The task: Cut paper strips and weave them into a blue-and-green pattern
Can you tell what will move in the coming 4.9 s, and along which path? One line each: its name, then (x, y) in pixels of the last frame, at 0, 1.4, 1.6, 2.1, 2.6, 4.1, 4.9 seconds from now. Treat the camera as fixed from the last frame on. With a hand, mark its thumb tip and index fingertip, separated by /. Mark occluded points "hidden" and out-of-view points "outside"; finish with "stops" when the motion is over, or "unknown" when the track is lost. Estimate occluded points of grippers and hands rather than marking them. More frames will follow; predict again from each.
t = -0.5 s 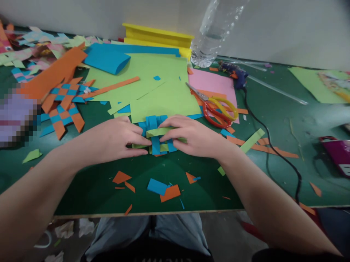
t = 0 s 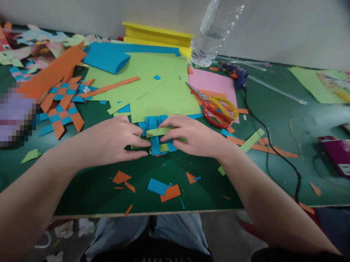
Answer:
left hand: (147, 151)/(147, 151) (145, 154)/(148, 151) (144, 148)/(150, 149) (144, 150)/(138, 146) (142, 148)/(136, 144) stops
right hand: (172, 138)/(161, 144) (171, 140)/(160, 145) (171, 139)/(160, 145) (172, 138)/(160, 145) (172, 138)/(160, 145) (169, 143)/(168, 147) (170, 142)/(158, 131)

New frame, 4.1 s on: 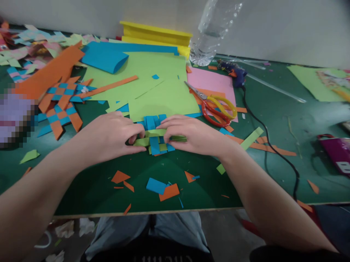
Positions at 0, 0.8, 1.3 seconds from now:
right hand: (167, 142)/(166, 146) (169, 142)/(156, 131) (169, 142)/(156, 132)

